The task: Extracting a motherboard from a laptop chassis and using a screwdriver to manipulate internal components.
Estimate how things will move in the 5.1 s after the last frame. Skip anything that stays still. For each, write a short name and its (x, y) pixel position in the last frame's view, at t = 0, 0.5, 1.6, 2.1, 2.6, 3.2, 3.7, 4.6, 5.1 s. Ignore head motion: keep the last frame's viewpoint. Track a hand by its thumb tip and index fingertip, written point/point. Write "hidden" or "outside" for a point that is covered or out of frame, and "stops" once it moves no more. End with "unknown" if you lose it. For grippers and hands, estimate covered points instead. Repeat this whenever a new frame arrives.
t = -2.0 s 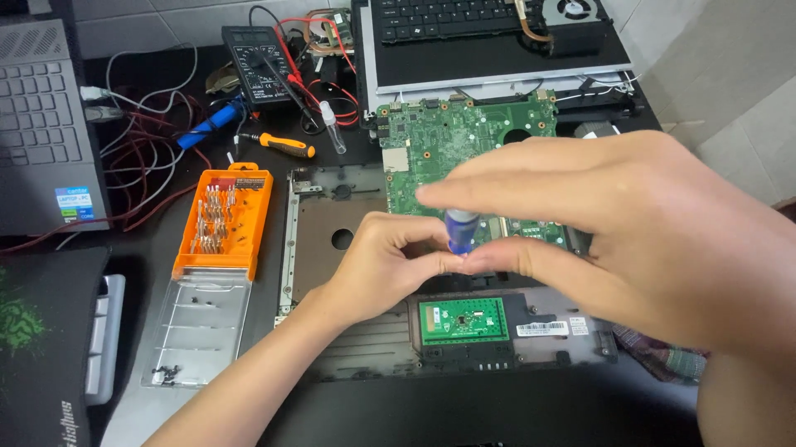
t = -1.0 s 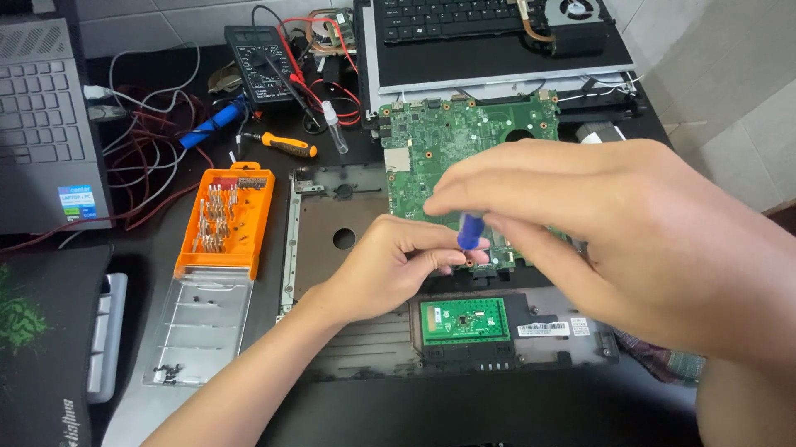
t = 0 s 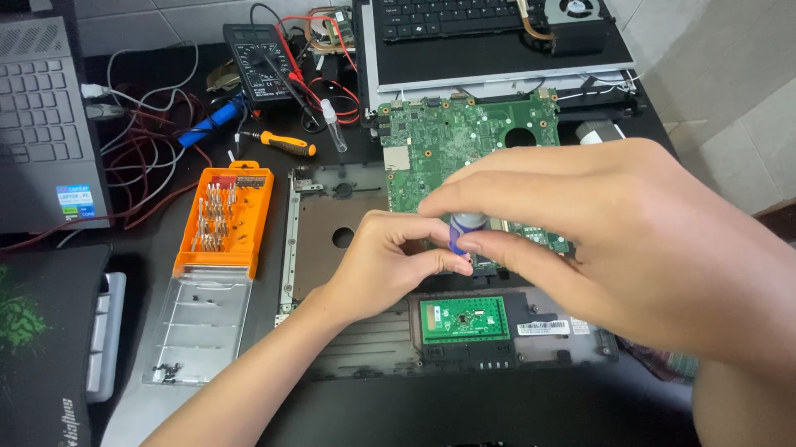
blue and grey screwdriver: (464, 233) (429, 203) (355, 147) (353, 144) (363, 148) (466, 219) (472, 224) (487, 233) (493, 246)
left hand: (471, 264)/(467, 261) (465, 254)/(460, 248) (426, 196)/(420, 199) (421, 190)/(416, 198) (425, 199)/(422, 197) (477, 257)/(489, 251) (480, 260)/(492, 257) (453, 258)/(438, 277) (476, 262)/(479, 280)
right hand: (468, 239)/(431, 224) (497, 160)/(450, 102) (449, 262)/(463, 272) (401, 317)/(436, 321) (407, 269)/(451, 280) (473, 225)/(442, 184) (474, 225)/(451, 195) (454, 270)/(512, 239) (505, 244)/(482, 257)

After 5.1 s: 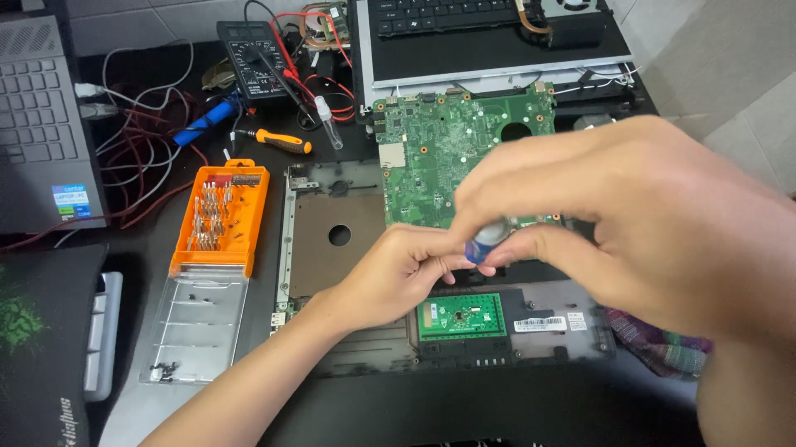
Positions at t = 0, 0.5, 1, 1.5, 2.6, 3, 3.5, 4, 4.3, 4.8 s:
blue and grey screwdriver: (484, 242) (479, 247) (478, 237) (476, 239) (467, 237) (468, 241) (468, 244) (474, 235) stops
left hand: (469, 258)/(472, 277) (476, 260)/(471, 265) (468, 256)/(475, 265) (473, 256)/(481, 253) (464, 250)/(462, 266) (474, 263)/(486, 242) (459, 256)/(481, 232) (462, 250)/(453, 275) (478, 268)/(463, 272) (469, 258)/(460, 272)
right hand: (493, 240)/(471, 254) (465, 282)/(424, 252) (478, 262)/(424, 203) (478, 234)/(439, 226) (462, 260)/(419, 229) (467, 244)/(473, 260) (462, 264)/(420, 243) (466, 260)/(425, 214) (470, 242)/(429, 238) (463, 264)/(423, 220)

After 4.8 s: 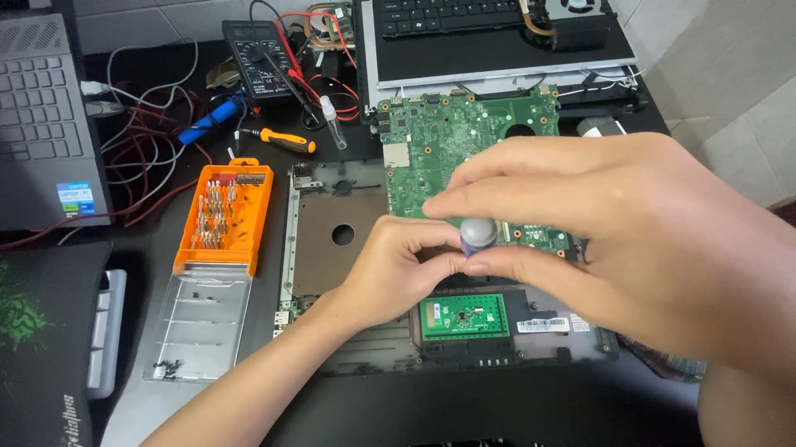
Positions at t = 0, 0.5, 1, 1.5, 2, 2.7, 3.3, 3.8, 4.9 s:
blue and grey screwdriver: (478, 237) (468, 232) (393, 157) (373, 153) (334, 140) (349, 143) (490, 188) (540, 217) (534, 233)
left hand: (475, 258)/(465, 272) (481, 262)/(474, 264) (454, 220)/(447, 219) (442, 206)/(437, 204) (406, 175)/(405, 182) (414, 184)/(413, 191) (490, 244)/(497, 256) (514, 248)/(536, 249) (518, 255)/(521, 255)
right hand: (473, 263)/(433, 218) (475, 250)/(436, 200) (488, 251)/(519, 260) (442, 250)/(465, 248) (417, 314)/(419, 312) (402, 291)/(471, 295) (510, 210)/(468, 121) (555, 213)/(529, 194) (566, 223)/(519, 236)

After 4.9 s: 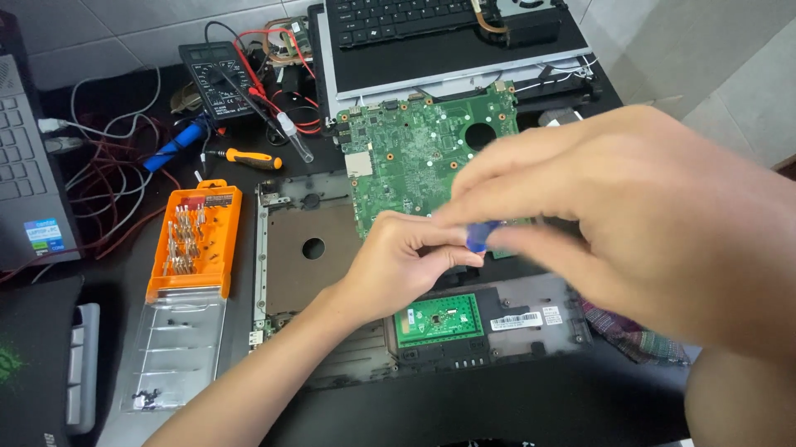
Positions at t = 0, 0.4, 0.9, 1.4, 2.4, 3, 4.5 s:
blue and grey screwdriver: (480, 235) (489, 216) (502, 220) (485, 213) (480, 217) stops
left hand: (476, 255)/(480, 255) (483, 258)/(479, 260) (474, 247)/(477, 262) (480, 249)/(479, 251) (478, 256)/(486, 248) (471, 249)/(493, 239) (473, 249)/(486, 256)
right hand: (492, 227)/(451, 242) (470, 216)/(458, 206) (462, 249)/(433, 195) (482, 206)/(455, 191) (468, 233)/(436, 185) (491, 205)/(436, 198) (484, 212)/(431, 195)

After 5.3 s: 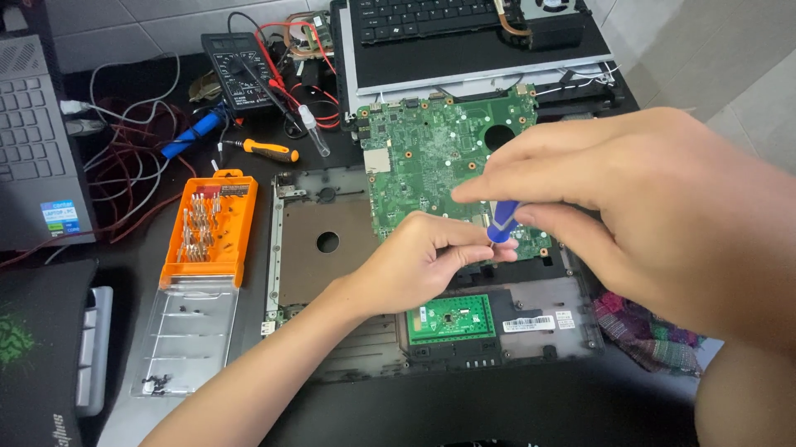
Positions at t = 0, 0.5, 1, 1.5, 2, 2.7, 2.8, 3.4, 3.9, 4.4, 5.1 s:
blue and grey screwdriver: (502, 221) (493, 220) (488, 218) (409, 154) (389, 153) (338, 135) (341, 136) (341, 136) (297, 174) (291, 323) (302, 320)
left hand: (493, 253)/(515, 248) (503, 260)/(474, 268) (501, 259)/(474, 263) (463, 204)/(460, 201) (456, 199)/(447, 200) (405, 162)/(402, 170) (405, 163)/(401, 167) (407, 157)/(400, 160) (382, 192)/(383, 196) (369, 317)/(360, 331) (366, 316)/(367, 326)
right hand: (524, 200)/(463, 196) (501, 234)/(456, 190) (497, 223)/(454, 185) (479, 230)/(527, 226) (460, 239)/(496, 237) (401, 323)/(442, 313) (419, 307)/(427, 304) (388, 302)/(399, 309) (411, 304)/(400, 283) (419, 331)/(408, 310) (408, 344)/(406, 324)

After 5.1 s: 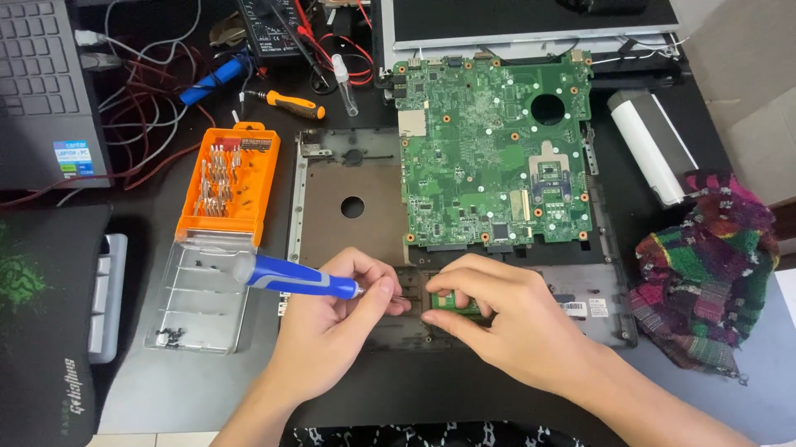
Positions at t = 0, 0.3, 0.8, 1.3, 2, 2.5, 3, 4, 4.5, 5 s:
blue and grey screwdriver: (323, 284) (316, 286) (302, 280) (319, 273) (322, 270) (313, 298) (307, 288) (318, 291) (332, 325) (317, 299)
left hand: (391, 286)/(391, 296) (386, 286)/(390, 295) (370, 283)/(372, 287) (380, 280)/(382, 289) (383, 279)/(387, 287) (386, 302)/(382, 306) (374, 286)/(373, 292) (385, 289)/(384, 295) (406, 313)/(396, 323) (383, 288)/(380, 291)
right hand: (430, 318)/(429, 298) (424, 323)/(422, 292) (435, 300)/(427, 299) (438, 296)/(423, 291) (443, 294)/(429, 290) (419, 336)/(413, 306) (433, 302)/(419, 300) (432, 309)/(421, 284) (429, 310)/(414, 304) (441, 292)/(427, 289)

